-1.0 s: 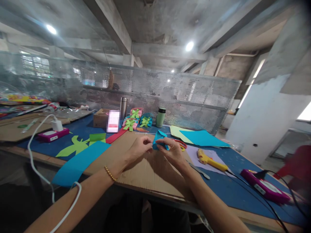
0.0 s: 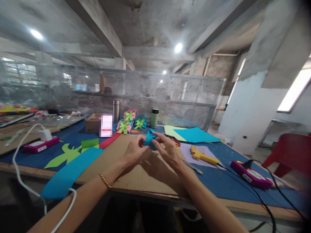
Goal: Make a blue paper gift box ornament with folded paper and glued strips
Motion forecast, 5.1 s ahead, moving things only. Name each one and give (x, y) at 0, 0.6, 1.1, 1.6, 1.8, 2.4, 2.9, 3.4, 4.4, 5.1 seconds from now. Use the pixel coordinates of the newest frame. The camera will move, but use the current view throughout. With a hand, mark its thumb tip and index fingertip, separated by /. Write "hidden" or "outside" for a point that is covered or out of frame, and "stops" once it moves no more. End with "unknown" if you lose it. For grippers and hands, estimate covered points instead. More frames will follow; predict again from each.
folded blue paper box: (150, 139) (148, 130) (145, 132) (147, 133) (145, 133) (149, 134) (152, 134) (147, 141) stops
left hand: (149, 146)/(146, 144) (140, 134)/(139, 131) (136, 132)/(135, 132) (139, 135)/(138, 131) (137, 134)/(136, 132) (142, 138)/(142, 130) (142, 137)/(140, 133) (145, 142)/(143, 148) (151, 143)/(144, 149) (150, 144)/(146, 139)
right hand: (155, 140)/(153, 133) (169, 132)/(168, 136) (168, 133)/(168, 136) (166, 137)/(163, 139) (164, 138)/(166, 145) (158, 148)/(157, 150) (160, 144)/(160, 147) (155, 146)/(154, 149) (154, 144)/(154, 151) (153, 147)/(153, 152)

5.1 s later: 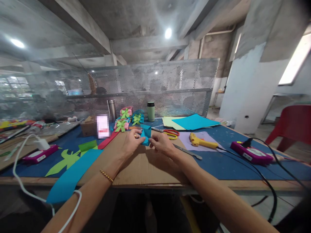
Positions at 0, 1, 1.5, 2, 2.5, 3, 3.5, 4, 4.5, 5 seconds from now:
folded blue paper box: (146, 135) (146, 135) (145, 129) (145, 129) (146, 129) (147, 128) (148, 128) (149, 125) stops
left hand: (146, 138)/(142, 134) (145, 142)/(144, 132) (129, 130)/(129, 125) (137, 139)/(139, 132) (137, 134)/(138, 133) (138, 134)/(135, 126) (139, 134)/(140, 132) (142, 135)/(139, 129) (142, 135)/(140, 132) (141, 134)/(140, 129)
right hand: (150, 140)/(150, 145) (151, 142)/(151, 147) (152, 137)/(154, 140) (156, 137)/(158, 141) (155, 138)/(156, 141) (155, 137)/(157, 138) (156, 133)/(157, 135) (155, 135)/(155, 133) stops

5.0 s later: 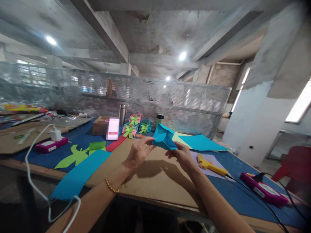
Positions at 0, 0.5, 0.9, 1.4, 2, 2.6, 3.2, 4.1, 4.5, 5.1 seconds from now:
folded blue paper box: (164, 137) (163, 137) (163, 137) (161, 137) (159, 140) (159, 142) (157, 143) (152, 142) stops
left hand: (155, 146)/(155, 141) (155, 146)/(154, 140) (154, 145)/(154, 141) (155, 145)/(152, 142) (153, 142)/(148, 143) (153, 143)/(148, 143) (155, 145)/(155, 144) (153, 147)/(151, 138) (152, 147)/(151, 141) (152, 149)/(150, 144)
right hand: (168, 148)/(167, 146) (169, 149)/(167, 146) (169, 149)/(167, 147) (169, 148)/(167, 147) (167, 146)/(167, 150) (164, 147)/(167, 150) (169, 143)/(167, 149) (166, 148)/(165, 149) (166, 149)/(162, 146) (165, 150)/(162, 149)

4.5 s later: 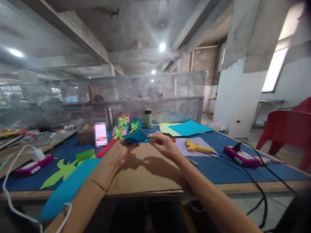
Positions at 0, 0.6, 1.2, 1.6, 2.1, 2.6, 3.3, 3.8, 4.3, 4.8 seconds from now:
folded blue paper box: (136, 137) (137, 139) (140, 139) stops
right hand: (150, 142)/(147, 140) (149, 143)/(147, 143) (151, 137)/(154, 143) (149, 141)/(152, 144) (150, 140)/(153, 144) (149, 144)/(149, 142) (150, 141)/(150, 137) (152, 148)/(152, 151) (152, 153)/(153, 153) (151, 151)/(150, 151)

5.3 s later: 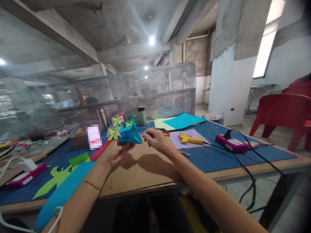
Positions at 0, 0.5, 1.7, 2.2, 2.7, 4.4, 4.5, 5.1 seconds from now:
folded blue paper box: (130, 135) (131, 136) (131, 138) (131, 137) (131, 138) (137, 148) (136, 147) (134, 146)
left hand: (130, 143)/(129, 136) (132, 144)/(132, 136) (129, 141)/(132, 138) (129, 139)/(131, 137) (129, 137)/(132, 137) (135, 145)/(136, 146) (134, 145)/(136, 144) (130, 145)/(134, 137)
right hand: (142, 135)/(144, 140) (141, 140)/(142, 142) (138, 144)/(142, 147) (138, 143)/(144, 147) (140, 133)/(143, 144) (138, 142)/(138, 141) (138, 142)/(136, 139) (139, 141)/(129, 139)

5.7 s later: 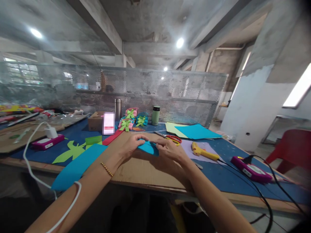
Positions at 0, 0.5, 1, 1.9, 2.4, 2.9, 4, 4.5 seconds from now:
left hand: (147, 142)/(148, 141) (150, 142)/(148, 144) (148, 140)/(147, 142) (151, 140)/(149, 143) (153, 139)/(155, 136) (153, 144)/(158, 139) (151, 146)/(156, 141) (152, 144)/(151, 148)
right hand: (156, 145)/(148, 142) (153, 145)/(158, 150) (155, 140)/(160, 149) (157, 137)/(157, 147) (155, 142)/(155, 145) (156, 142)/(155, 146) (155, 140)/(157, 146) (153, 142)/(158, 148)

